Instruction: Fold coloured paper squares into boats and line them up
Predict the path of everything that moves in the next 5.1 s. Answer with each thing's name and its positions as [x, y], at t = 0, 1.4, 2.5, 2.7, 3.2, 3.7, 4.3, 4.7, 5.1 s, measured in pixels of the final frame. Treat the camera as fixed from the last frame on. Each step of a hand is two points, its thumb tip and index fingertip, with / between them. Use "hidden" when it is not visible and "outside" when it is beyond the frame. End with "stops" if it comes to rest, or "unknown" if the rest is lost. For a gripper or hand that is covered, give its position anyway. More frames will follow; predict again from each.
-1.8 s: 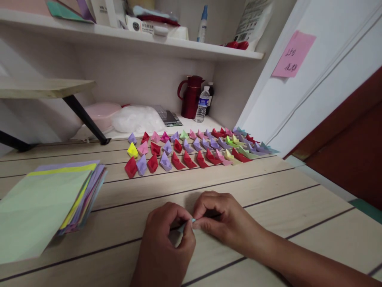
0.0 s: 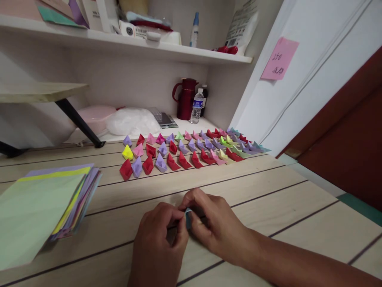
left hand: [178, 220]/[182, 224] [174, 227]/[180, 229] [177, 221]/[183, 222] [176, 218]/[181, 220] [177, 210]/[177, 219] [184, 231]/[185, 208] [182, 227]/[187, 228] [184, 222]/[183, 229] [179, 216]/[177, 223]
right hand: [193, 220]/[184, 212] [192, 225]/[186, 220] [190, 220]/[190, 223] [191, 216]/[190, 220] [188, 216]/[192, 218] [191, 214]/[196, 217] [191, 218]/[197, 221] [189, 212]/[196, 222] [192, 218]/[183, 187]

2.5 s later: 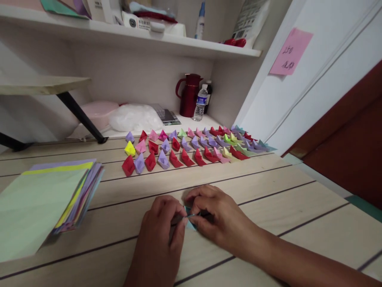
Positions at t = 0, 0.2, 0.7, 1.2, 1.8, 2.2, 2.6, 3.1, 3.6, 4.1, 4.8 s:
light blue paper boat: [189, 218] [188, 214] [189, 214] [194, 219] [193, 217] [194, 218] [190, 209] [190, 207] [188, 207] [186, 210] [188, 213]
left hand: [179, 218]/[185, 219] [178, 215]/[183, 217] [179, 207]/[179, 216] [186, 228]/[188, 205] [184, 224]/[189, 225] [187, 220]/[185, 226] [182, 213]/[179, 220] [181, 213]/[179, 220] [182, 213]/[181, 221] [183, 216]/[186, 226] [182, 216]/[182, 224]
right hand: [192, 217]/[193, 221] [193, 214]/[192, 218] [190, 213]/[195, 215] [194, 212]/[199, 215] [194, 215]/[199, 219] [191, 209]/[199, 219] [196, 216]/[186, 184] [187, 219]/[192, 214] [192, 215]/[197, 197] [191, 219]/[193, 219] [189, 213]/[198, 212]

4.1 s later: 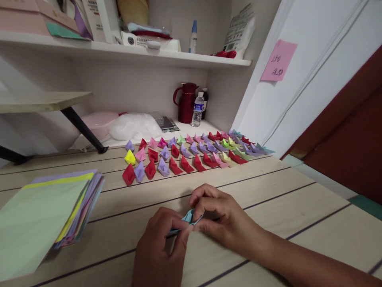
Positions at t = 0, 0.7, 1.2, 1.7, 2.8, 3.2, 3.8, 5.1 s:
light blue paper boat: [187, 218] [189, 222] [190, 234] [189, 216] [187, 218] [188, 221] [185, 218] [189, 228]
left hand: [185, 225]/[188, 235] [184, 225]/[184, 234] [187, 211]/[174, 199] [190, 216]/[184, 212] [191, 220]/[188, 224] [192, 223]/[190, 228] [191, 221]/[186, 231] [188, 229]/[196, 231]
right hand: [194, 228]/[195, 228] [191, 222]/[200, 220] [192, 229]/[202, 225] [196, 212]/[205, 212] [194, 242]/[196, 216] [194, 229]/[199, 228] [196, 219]/[196, 217] [190, 232]/[191, 231]

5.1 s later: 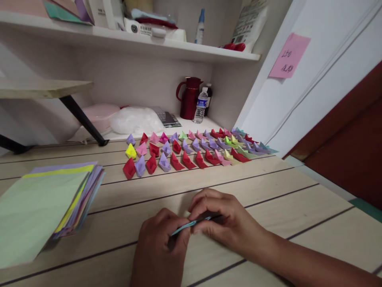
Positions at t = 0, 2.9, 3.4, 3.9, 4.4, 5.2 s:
light blue paper boat: [190, 224] [187, 213] [189, 220] [190, 223] [194, 220] [193, 219]
left hand: [188, 225]/[196, 227] [190, 216]/[186, 220] [191, 223]/[193, 224] [188, 225]/[193, 228] [187, 216]/[191, 242] [198, 235]/[197, 239]
right hand: [191, 228]/[191, 227] [208, 197]/[201, 233] [191, 225]/[190, 220] [193, 222]/[194, 229] [196, 218]/[201, 222] [196, 218]/[200, 221]

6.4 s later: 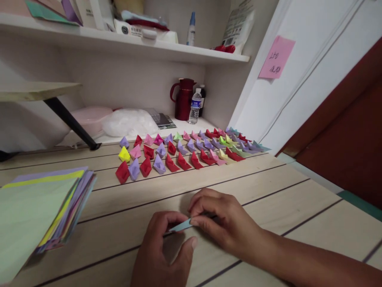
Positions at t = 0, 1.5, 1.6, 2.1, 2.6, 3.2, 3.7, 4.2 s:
light blue paper boat: [186, 224] [186, 219] [186, 219] [189, 225] [188, 224] [188, 223] [187, 212] [182, 213]
left hand: [189, 233]/[183, 223] [184, 225]/[182, 231] [182, 224]/[182, 231] unknown
right hand: [191, 222]/[192, 226] [198, 205]/[199, 221] [198, 198]/[197, 215] [196, 209]/[197, 226] [189, 235]/[184, 210] [190, 218]/[196, 225] [191, 213]/[188, 213] [196, 213]/[193, 204]

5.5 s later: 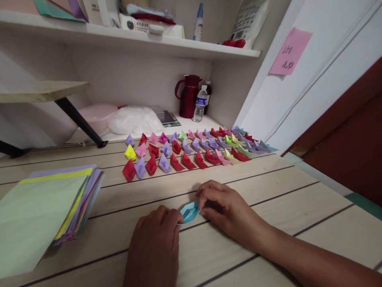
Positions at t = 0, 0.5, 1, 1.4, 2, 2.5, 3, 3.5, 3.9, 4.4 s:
light blue paper boat: [189, 213] [191, 219] [193, 216] [197, 219] [196, 226] [196, 223] [197, 218] stops
left hand: [171, 225]/[182, 228] [175, 227]/[188, 227] [179, 228]/[187, 233] [175, 239]/[192, 234] [179, 235]/[191, 226] [180, 235]/[192, 224] [175, 233]/[188, 214] [156, 232]/[174, 201] [160, 211]/[170, 199] [167, 209]/[175, 204]
right hand: [205, 210]/[200, 212] [201, 219]/[200, 225] [197, 222]/[199, 214] [204, 224]/[196, 220] [200, 222]/[196, 224] [197, 221]/[194, 220] [210, 192]/[201, 193] [207, 201]/[198, 198] [222, 212]/[214, 203] [223, 226]/[213, 196]

